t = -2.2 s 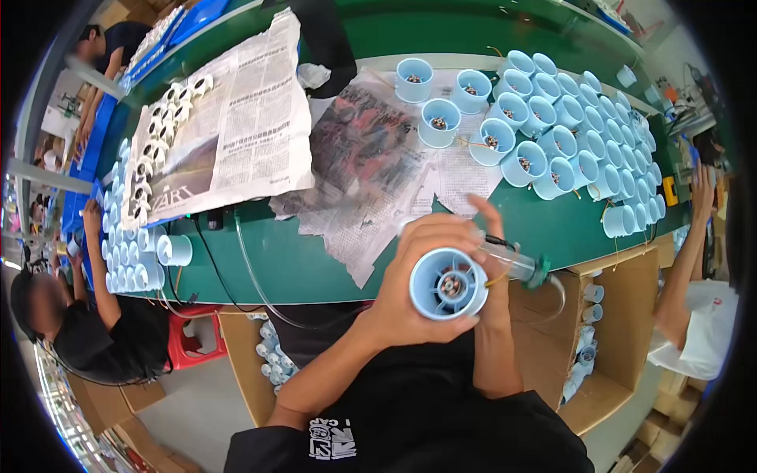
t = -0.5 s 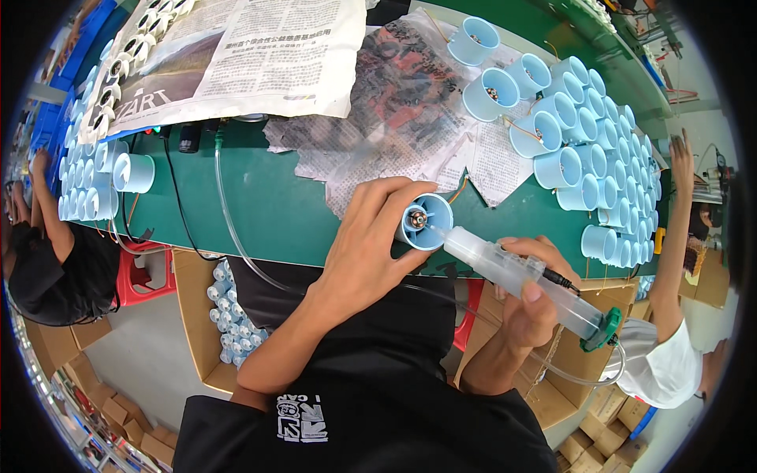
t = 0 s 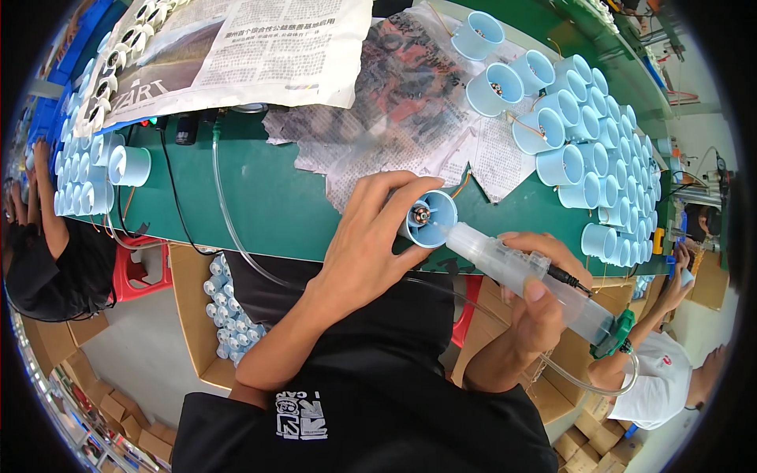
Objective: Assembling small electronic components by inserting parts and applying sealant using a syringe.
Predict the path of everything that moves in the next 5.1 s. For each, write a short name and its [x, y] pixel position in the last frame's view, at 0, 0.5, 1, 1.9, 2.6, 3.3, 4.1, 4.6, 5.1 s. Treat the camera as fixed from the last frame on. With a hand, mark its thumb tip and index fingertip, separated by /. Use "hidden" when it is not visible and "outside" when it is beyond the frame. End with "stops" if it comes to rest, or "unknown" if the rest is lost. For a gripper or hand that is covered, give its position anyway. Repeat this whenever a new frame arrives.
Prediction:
clear sealant syringe with green cap: [532, 281] [531, 282] [532, 279] hidden hidden [490, 181] stops
light blue cylindrical motor housing: hidden [429, 218] [430, 216] [424, 203] [432, 212] [415, 209] [250, 167] [77, 54] hidden
white plastic fan impeller: hidden hidden hidden [100, 111] [119, 66] [405, 212] [144, 209] hidden hidden
right hand: [539, 289]/[512, 237] [530, 286]/[509, 236] [533, 284]/[513, 235] [383, 109]/[373, 116] [196, 49]/[186, 51] [439, 203]/[439, 204] [513, 196]/[491, 236] [421, 222]/[429, 249] [392, 229]/[400, 251]

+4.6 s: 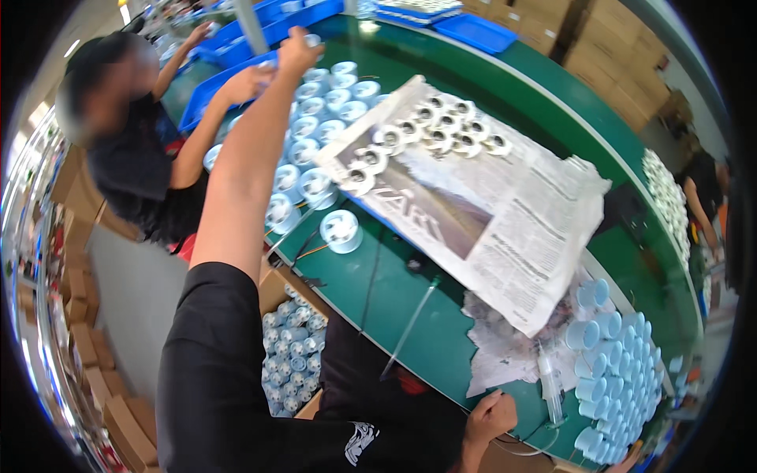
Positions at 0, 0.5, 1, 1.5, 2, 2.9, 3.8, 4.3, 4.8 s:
clear sealant syringe with green cap: [550, 385] [550, 385] [550, 385] [550, 385] [550, 385] [545, 430] [551, 446] stops
light blue cylindrical motor housing: [588, 441] [588, 441] [590, 440] [541, 407] [547, 385] [496, 388] [510, 397] stops
left hand: [325, 47]/[303, 32] [331, 74]/[318, 87] [303, 29]/[309, 20] [526, 418]/[570, 389] [558, 408]/[562, 374] [497, 404]/[519, 377] [501, 410]/[528, 382] stops
right hand: [498, 392]/[491, 409] [481, 388]/[478, 403] [582, 445]/[590, 446] [525, 425]/[536, 423] [537, 414]/[548, 398] [556, 410]/[563, 394] [555, 443]/[557, 421] stops

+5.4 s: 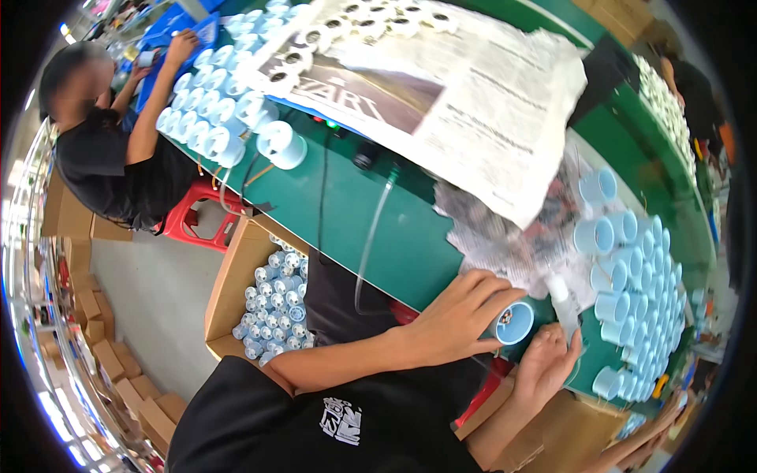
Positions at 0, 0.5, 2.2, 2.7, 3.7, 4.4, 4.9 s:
clear sealant syringe with green cap: [565, 310] [558, 282] stops
light blue cylindrical motor housing: [511, 322] hidden [511, 305] [507, 309] [283, 257] hidden hidden
white plastic fan impeller: [279, 78] [279, 78] [509, 305] [501, 314] hidden hidden hidden
left hand: [494, 345]/[521, 292] [495, 325]/[506, 284] [497, 326]/[512, 278] [496, 341]/[500, 304] [291, 264]/[280, 255] [274, 268]/[274, 255] [329, 369]/[347, 365]
right hand: [584, 332]/[568, 330] [308, 171]/[299, 149] [532, 310]/[535, 302] [589, 320]/[558, 358] [531, 312]/[518, 340] [480, 324]/[479, 341] [592, 388]/[599, 389]

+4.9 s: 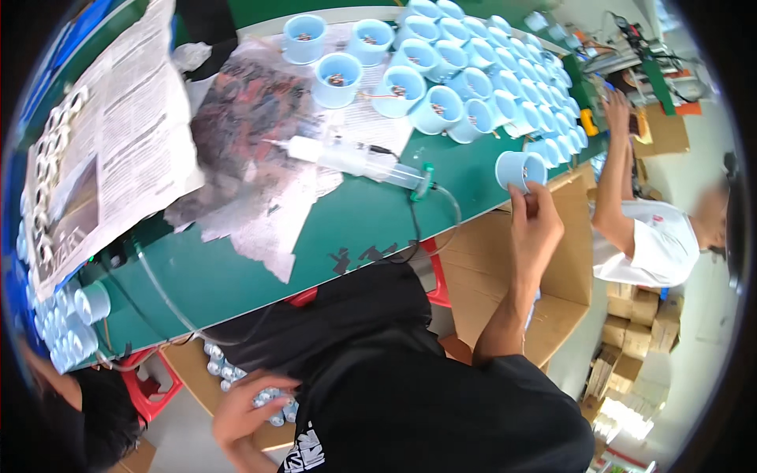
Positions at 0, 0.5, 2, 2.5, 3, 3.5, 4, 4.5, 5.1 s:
clear sealant syringe with green cap: [355, 162] [355, 162] [440, 225] [439, 231] [444, 215] [389, 169] [325, 187] stops
light blue cylindrical motor housing: [520, 170] [362, 141] [340, 224] [341, 227] [334, 225] [339, 226] [357, 217] [350, 224] [333, 225]
white plastic fan impeller: hidden [46, 247] [46, 247] [46, 247] [46, 247] [46, 247] [46, 247] [53, 241] [326, 208]
left hand: [283, 396]/[289, 381] [390, 177]/[349, 121] [343, 250]/[317, 199] [343, 253]/[317, 201] [341, 247]/[311, 199] [351, 250]/[312, 207] [363, 244]/[323, 201] [360, 248]/[318, 213] [340, 251]/[303, 206]
right hand: [511, 196]/[521, 190] [421, 206]/[399, 182] [467, 241]/[426, 195] [466, 248]/[426, 197] [487, 220]/[448, 175] [430, 163]/[416, 175] [338, 166]/[338, 191] [65, 240]/[62, 242] [348, 188]/[348, 190]

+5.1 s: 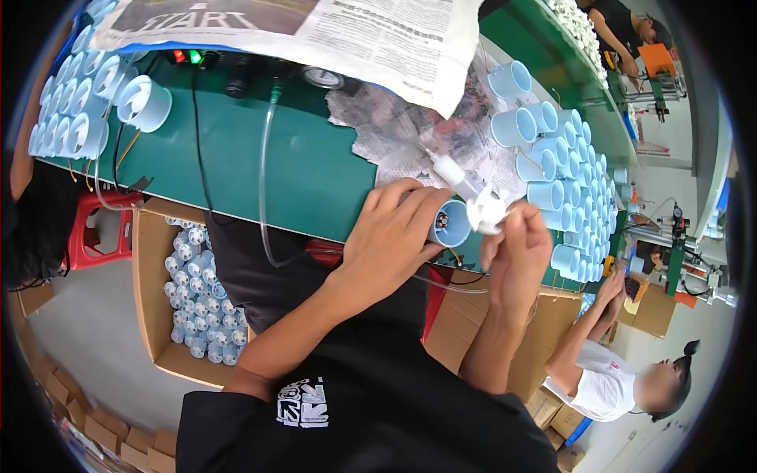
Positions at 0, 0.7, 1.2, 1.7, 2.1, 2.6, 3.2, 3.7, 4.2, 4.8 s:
light blue cylindrical motor housing: [450, 222] [448, 222] [387, 275] [218, 335] [239, 269] [235, 235] hidden hidden hidden hidden
light blue cylindrical motor housing: [565, 260] [565, 260] [565, 260] [565, 260] [565, 260] [565, 260] [565, 260] [555, 243] [476, 253] [512, 179]
white plastic fan impeller: [486, 210] [449, 222] [378, 291] [214, 337] [236, 272] hidden hidden hidden hidden hidden
left hand: [434, 245]/[446, 193] [426, 247]/[449, 194] [398, 297]/[385, 280] [226, 325]/[207, 335] [252, 264]/[233, 266] [246, 234]/[227, 234] [340, 191]/[333, 184] [184, 261]/[185, 254] [447, 280]/[463, 226] [508, 219]/[478, 170]
right hand: [505, 208]/[498, 208] [461, 235]/[459, 223] [524, 205]/[497, 228] [483, 191]/[467, 209] [481, 193]/[466, 214] [469, 205]/[461, 226] [536, 265]/[520, 264] [554, 262]/[554, 262] [482, 287]/[482, 279] [512, 232]/[492, 209]

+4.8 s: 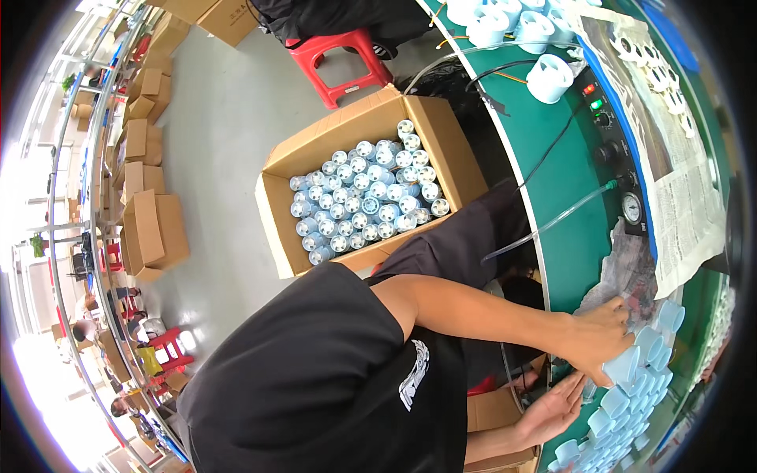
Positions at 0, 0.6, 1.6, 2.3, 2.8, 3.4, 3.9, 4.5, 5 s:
clear sealant syringe with green cap: [589, 388] [589, 402] [583, 416] [587, 413] [589, 413] [592, 414] [595, 423] [610, 362] hidden
light blue cylindrical motor housing: [622, 365] [596, 374] [594, 345] [594, 346] hidden hidden [595, 343] [595, 334] [593, 322]
white plastic fan impeller: [623, 46] [623, 46] [623, 46] [623, 46] [623, 46] [623, 46] [623, 46] [623, 46] [611, 29]
left hand: [599, 384]/[617, 341] [564, 379]/[611, 351] [562, 342]/[602, 327] [562, 342]/[601, 328] unknown
right hand: [583, 397]/[588, 373] [592, 414]/[604, 393] [578, 427]/[591, 403] [583, 424]/[594, 399] [585, 423]/[596, 398] [584, 422]/[597, 396] [596, 437]/[605, 417] [603, 384]/[584, 366] [611, 60]/[609, 52]

